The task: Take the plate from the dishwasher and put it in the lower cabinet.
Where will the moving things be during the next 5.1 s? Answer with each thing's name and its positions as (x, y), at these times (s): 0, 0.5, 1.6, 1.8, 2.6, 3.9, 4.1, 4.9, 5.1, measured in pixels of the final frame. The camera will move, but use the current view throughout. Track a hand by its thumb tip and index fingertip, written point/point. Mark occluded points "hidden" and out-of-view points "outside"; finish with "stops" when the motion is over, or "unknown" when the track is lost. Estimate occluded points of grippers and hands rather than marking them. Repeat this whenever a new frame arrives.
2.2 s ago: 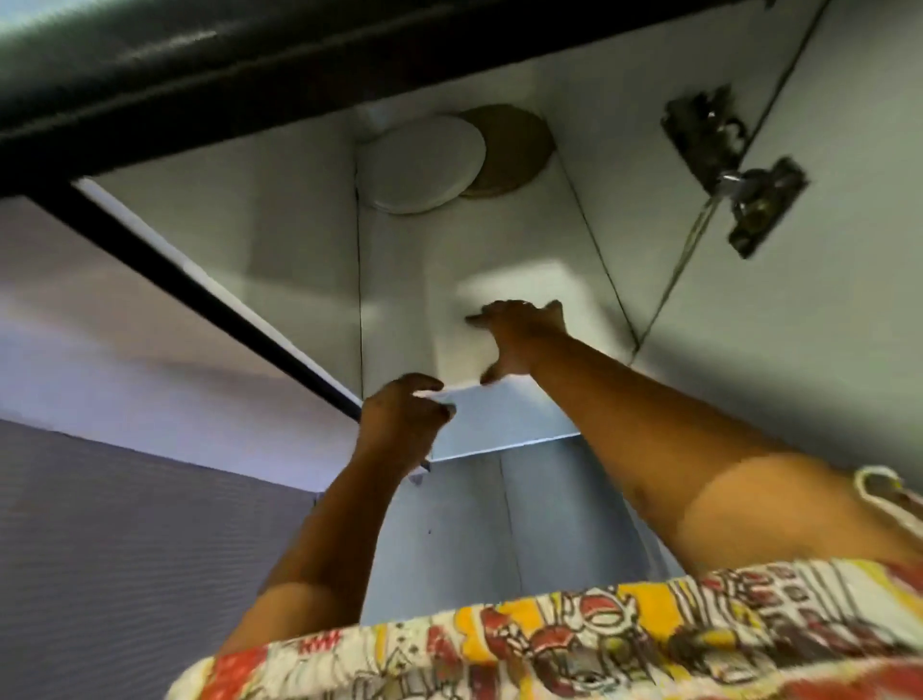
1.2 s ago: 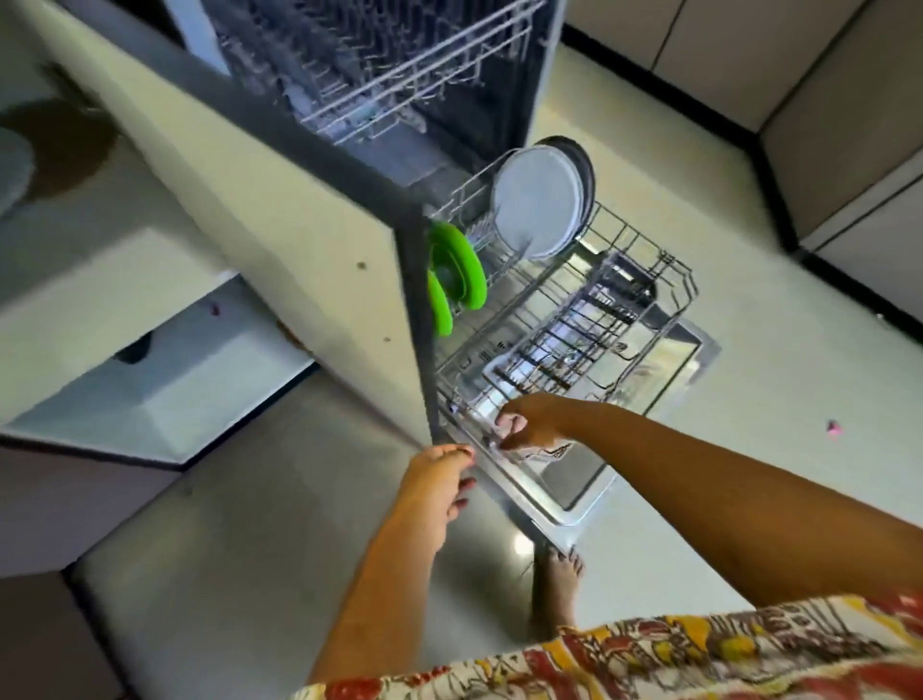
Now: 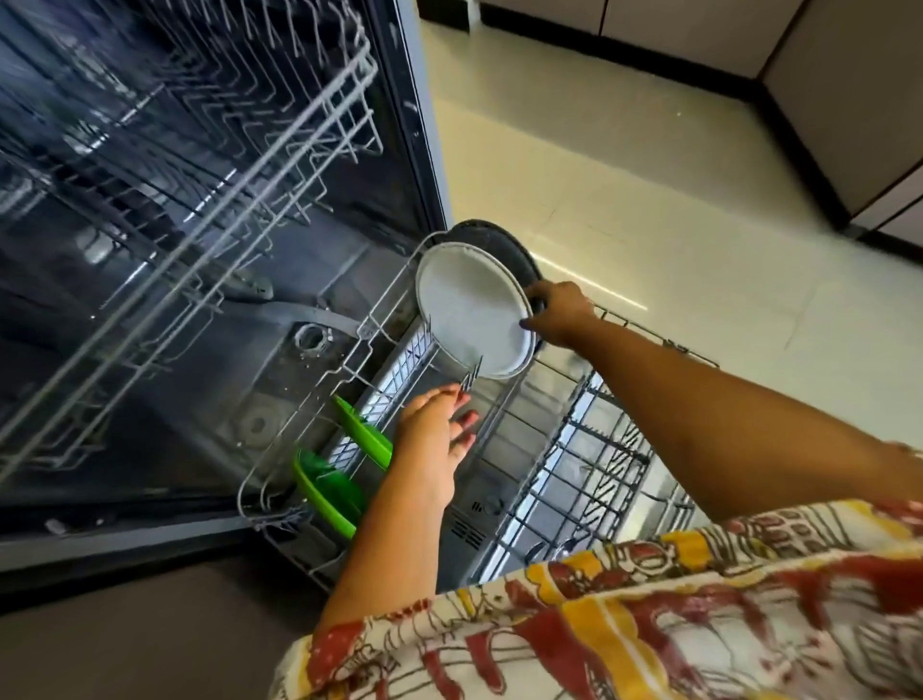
white plate: (473, 310) (472, 306) (443, 512) (469, 614) outside outside outside outside outside
dark speckled plate: (500, 254) (507, 274) (663, 504) (697, 595) outside outside outside outside outside
left hand: (454, 400)/(464, 389) (466, 309)/(470, 323) (464, 616)/(425, 583) outside/(451, 677) outside outside outside outside outside
right hand: (520, 323)/(524, 291) (510, 293)/(514, 288) (739, 472)/(729, 503) (757, 559)/(772, 567) outside outside outside outside outside

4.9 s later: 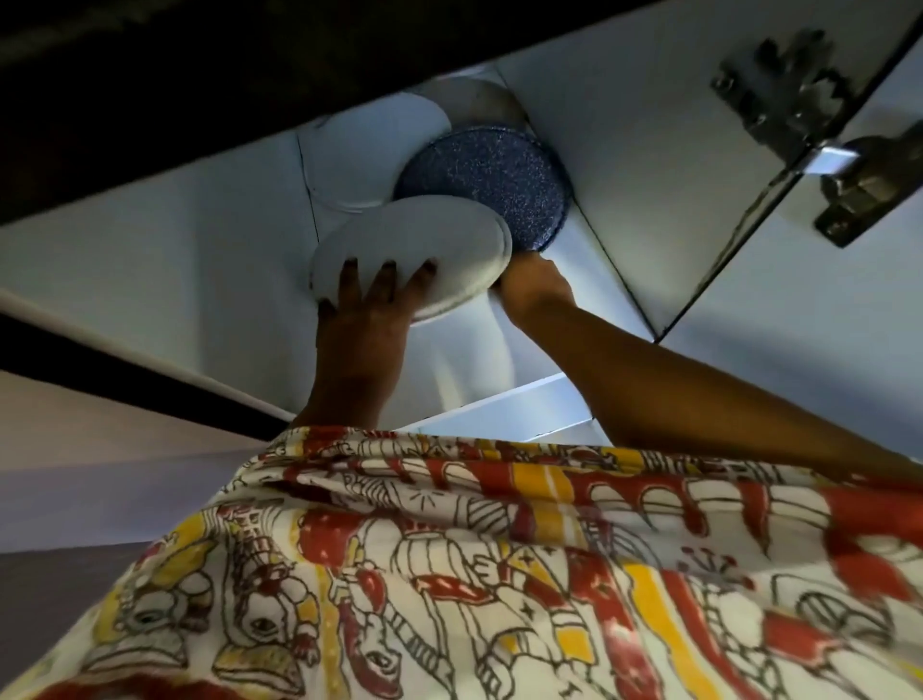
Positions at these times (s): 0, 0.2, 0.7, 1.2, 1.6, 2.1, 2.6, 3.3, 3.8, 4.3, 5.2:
white plate: (412, 257) (416, 255) (408, 233) (405, 213) (398, 195) stops
dark speckled plate: (486, 188) (488, 184) (505, 190) (508, 193) (498, 177) stops
green plastic plate: (886, 425) (886, 425) (886, 425) (886, 425) (886, 425) (886, 425) (886, 425) (886, 425) (886, 425) (891, 423) outside
left hand: (395, 308)/(416, 274) (399, 306)/(427, 263) (413, 307)/(392, 257) (439, 311)/(453, 263) (447, 295)/(432, 247) (445, 328)/(426, 272) (480, 439)/(453, 394) outside outside outside outside
right hand: (498, 277)/(503, 269) (495, 279)/(503, 270) (501, 269)/(500, 254) (498, 295)/(479, 254) (470, 281)/(497, 226) (482, 288)/(486, 232) (528, 401)/(528, 337) outside outside outside outside

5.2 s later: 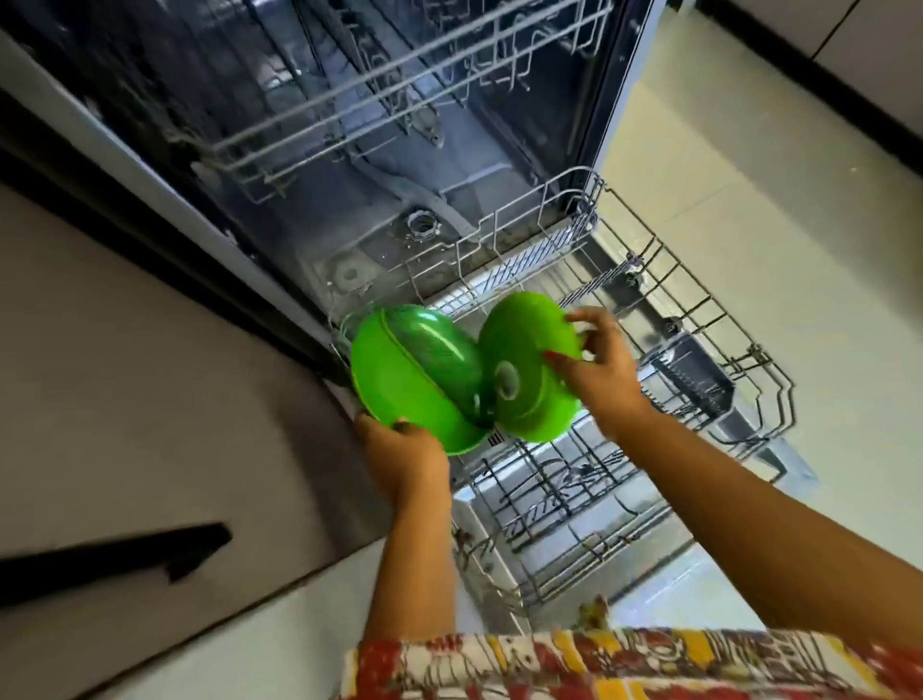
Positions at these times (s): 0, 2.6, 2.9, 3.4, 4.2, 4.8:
green plastic plate: (420, 380) outside outside outside outside outside
green plastic plate: (529, 367) (67, 226) (53, 229) (29, 196) (44, 196) (44, 196)
left hand: (395, 428)/(371, 415) outside outside outside outside outside
right hand: (546, 355)/(564, 319) (37, 211)/(107, 194) (7, 276)/(61, 197) outside/(38, 241) outside outside/(0, 246)

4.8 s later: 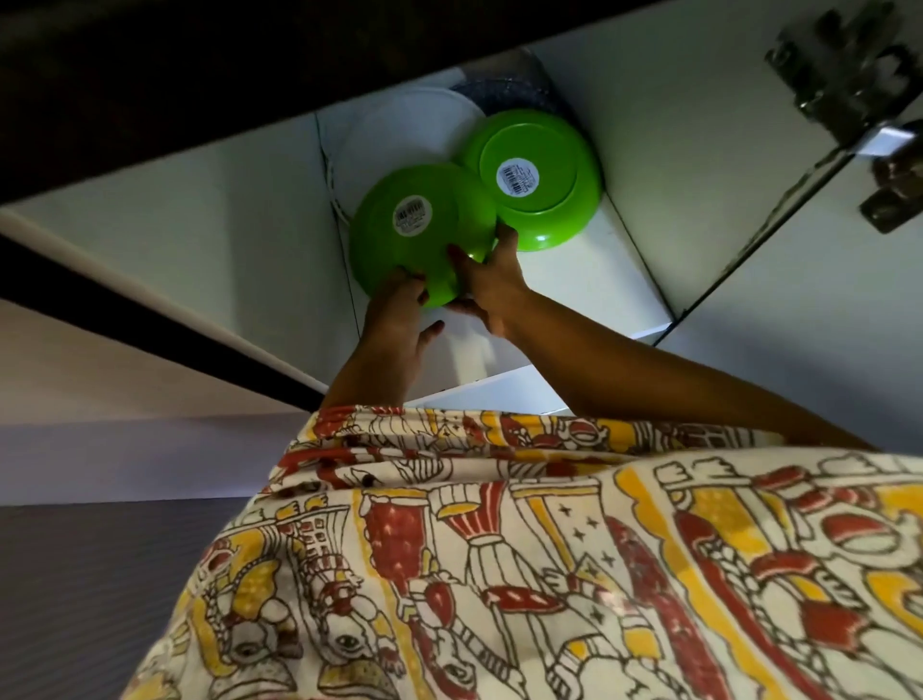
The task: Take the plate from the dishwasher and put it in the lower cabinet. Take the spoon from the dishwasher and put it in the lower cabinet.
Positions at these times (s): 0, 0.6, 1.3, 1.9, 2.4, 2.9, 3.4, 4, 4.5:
green plastic plate: (421, 234) (410, 232) (398, 227) stops
left hand: (423, 279)/(415, 266) (440, 306)/(431, 281) (528, 465)/(501, 420) outside outside outside outside outside outside
right hand: (446, 248)/(483, 225) (435, 292)/(494, 227) (541, 437)/(579, 350) outside outside outside outside outside outside

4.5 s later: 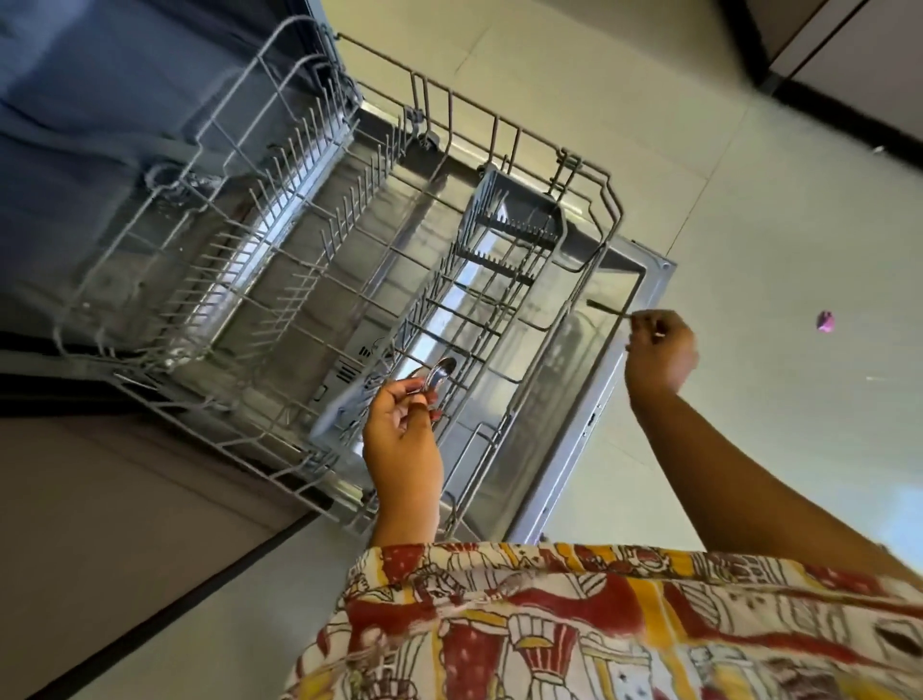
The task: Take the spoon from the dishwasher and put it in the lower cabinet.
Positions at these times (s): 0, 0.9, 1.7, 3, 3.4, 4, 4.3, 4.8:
large steel spoon: (428, 384) (318, 467) (303, 418) (204, 684) outside outside outside outside
small steel spoon: (613, 310) (420, 343) (339, 369) (308, 606) outside outside outside outside
small steel spoon: hidden hidden hidden (308, 606) outside outside outside outside
left hand: (421, 397)/(428, 380) (326, 480)/(335, 468) (320, 417)/(333, 418) (247, 662)/(251, 666) outside outside outside outside
right hand: (642, 315)/(634, 319) (453, 388)/(432, 350) (326, 365)/(326, 368) (306, 567)/(284, 589) outside outside outside outside

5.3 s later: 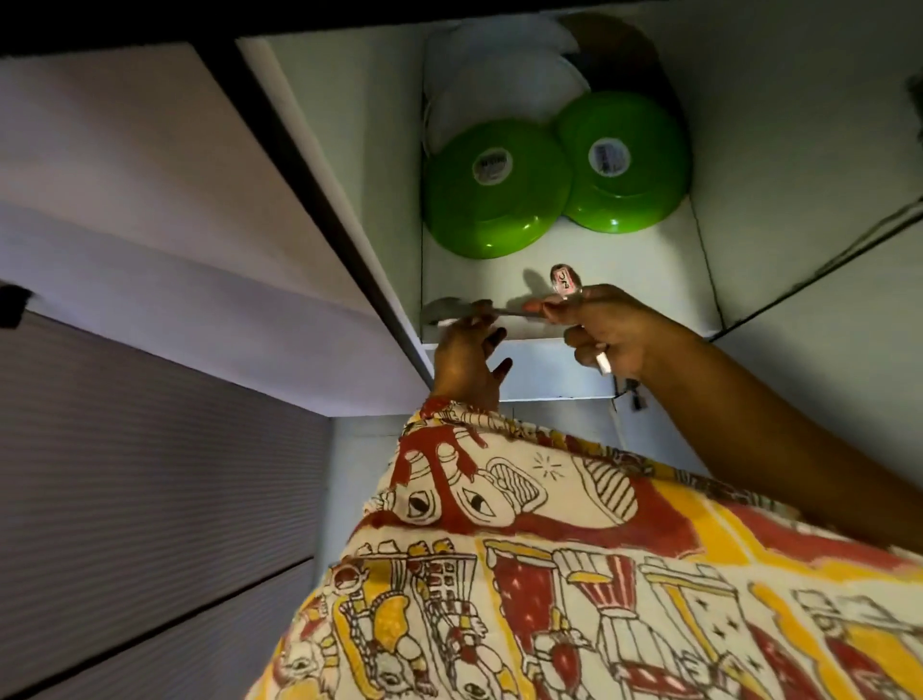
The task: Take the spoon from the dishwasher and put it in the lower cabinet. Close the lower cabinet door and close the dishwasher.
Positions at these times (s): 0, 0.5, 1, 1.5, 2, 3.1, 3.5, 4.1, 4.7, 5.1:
large steel spoon: (487, 310) (487, 289) (482, 276) (484, 271) stops
small steel spoon: (575, 300) (557, 264) (538, 258) (528, 279) (492, 315) (480, 299) stops
small steel spoon: (575, 300) (556, 264) (537, 259) (510, 287) (479, 318) (475, 329) (486, 324) (486, 321) (497, 325) (497, 325)
left hand: (483, 316)/(497, 301) (484, 335)/(473, 282) (499, 336)/(468, 278) (486, 309)/(471, 283) (477, 315)/(476, 315) (454, 337)/(451, 332) (465, 332)/(457, 325) (455, 324)/(465, 321) (487, 391)/(487, 368) (566, 500)/(574, 488)
right hand: (544, 312)/(527, 310) (531, 276)/(533, 274) (525, 265)/(533, 259) (524, 272)/(524, 278) (490, 335)/(485, 306) (487, 298)/(490, 279) (505, 320)/(500, 312) (507, 320)/(500, 314) (509, 408)/(510, 370) (653, 482)/(654, 417)

